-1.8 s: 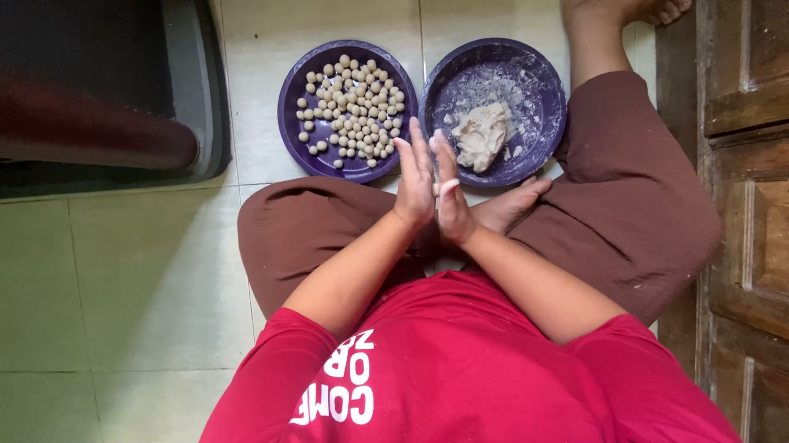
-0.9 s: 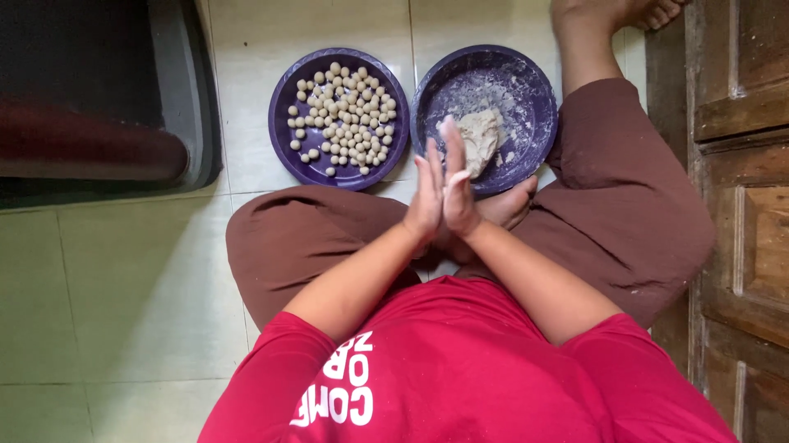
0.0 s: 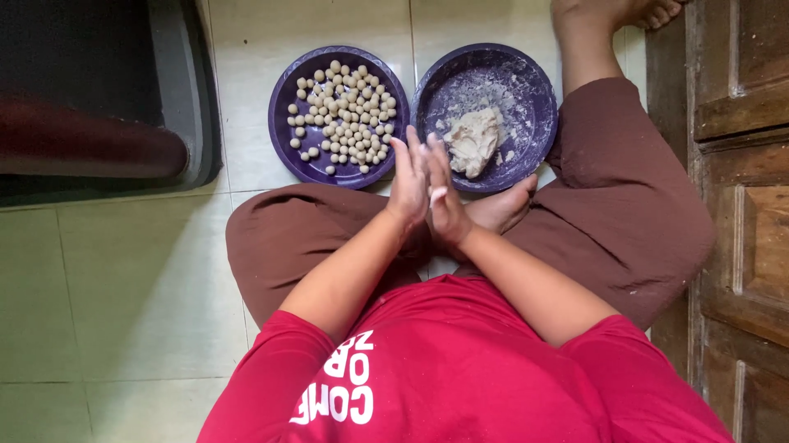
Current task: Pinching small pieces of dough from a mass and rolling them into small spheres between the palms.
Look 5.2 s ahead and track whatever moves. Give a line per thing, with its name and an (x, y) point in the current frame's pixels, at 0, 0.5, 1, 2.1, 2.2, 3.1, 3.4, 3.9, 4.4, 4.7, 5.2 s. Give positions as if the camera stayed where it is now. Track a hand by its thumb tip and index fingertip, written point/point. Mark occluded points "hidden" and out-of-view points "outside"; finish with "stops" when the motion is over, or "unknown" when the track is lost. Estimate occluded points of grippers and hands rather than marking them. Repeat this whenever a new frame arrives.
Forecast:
small piece of dough: hidden hidden hidden hidden hidden hidden (422, 163) (412, 166) (404, 168) (405, 168) (427, 183)
left hand: (394, 141)/(412, 128) (411, 142)/(439, 148) (303, 101)/(298, 97) (382, 125)/(381, 119) (384, 125)/(385, 119) (403, 136)/(405, 130) (401, 131)/(428, 132) (368, 130)/(397, 126) (367, 130)/(412, 121) (367, 129)/(420, 122) (399, 137)/(426, 125)
right hand: (445, 192)/(424, 144) (455, 148)/(442, 118) (444, 158)/(442, 152) (452, 155)/(450, 136) (456, 159)/(453, 138) (468, 145)/(468, 140) (433, 172)/(427, 160) (450, 158)/(451, 144) (457, 143)/(459, 143) (409, 180)/(401, 165) (450, 147)/(443, 137)

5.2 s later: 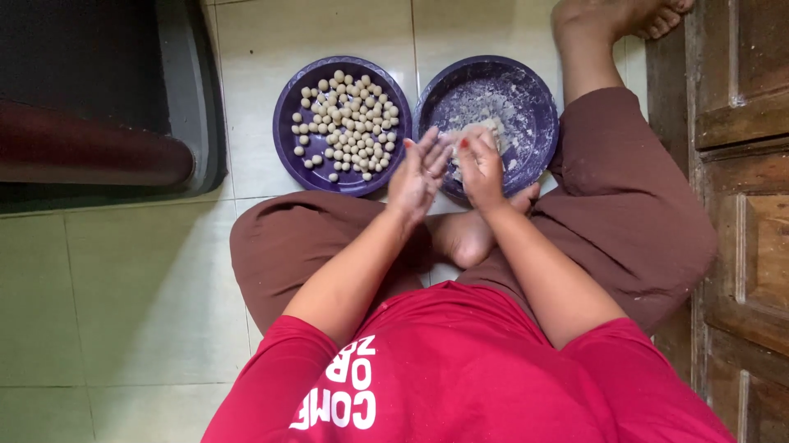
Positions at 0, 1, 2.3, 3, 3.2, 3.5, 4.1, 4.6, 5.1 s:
left hand: (402, 139)/(429, 128) (410, 162)/(426, 142) (388, 167)/(403, 140) (395, 167)/(407, 138) (425, 172)/(436, 142) (407, 167)/(425, 138) (407, 165)/(422, 137) (397, 167)/(412, 139) (412, 164)/(424, 137)
right hand: (453, 149)/(446, 140) (455, 203)/(441, 168) (458, 198)/(449, 149) (460, 198)/(449, 148) (475, 164)/(468, 127) (454, 179)/(460, 140) (454, 189)/(451, 138) (457, 195)/(447, 146) (457, 204)/(444, 144)

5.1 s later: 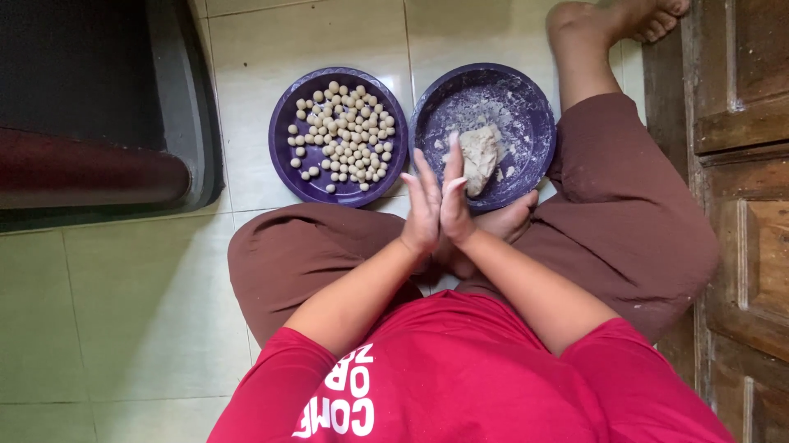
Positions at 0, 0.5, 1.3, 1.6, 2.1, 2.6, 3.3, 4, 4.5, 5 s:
small piece of dough: hidden hidden hidden hidden hidden hidden hidden (491, 137) (411, 174) (414, 176)
left hand: (408, 174)/(420, 146) (403, 169)/(417, 144) (400, 162)/(417, 144) (410, 156)/(436, 161) (291, 136)/(302, 137) (402, 145)/(409, 141) (424, 153)/(428, 153) (432, 159)/(435, 159) (388, 137)/(427, 140) (386, 141)/(407, 139)
right hand: (452, 213)/(439, 153) (458, 194)/(445, 137) (442, 210)/(430, 148) (425, 163)/(432, 126) (467, 147)/(481, 114) (470, 153)/(473, 127) (470, 147)/(475, 137) (485, 139)/(487, 141) (426, 194)/(414, 171) (453, 171)/(448, 152)

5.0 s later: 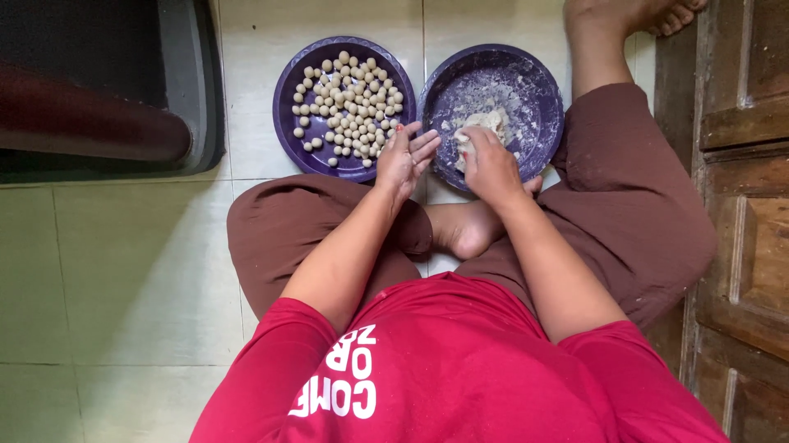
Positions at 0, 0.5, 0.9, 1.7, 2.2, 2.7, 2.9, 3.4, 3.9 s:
left hand: (396, 124)/(416, 123) (405, 119)/(438, 109) (400, 147)/(439, 134) (398, 148)/(424, 131) (415, 150)/(434, 135) (415, 159)/(435, 141) (415, 156)/(432, 137) (413, 150)/(442, 130) (408, 157)/(428, 136)
right hand: (462, 158)/(459, 138) (471, 135)/(465, 118) (442, 198)/(429, 143) (444, 197)/(430, 142) (463, 171)/(450, 118) (450, 192)/(435, 139) (463, 169)/(452, 130) (454, 184)/(443, 136) (455, 180)/(454, 143)

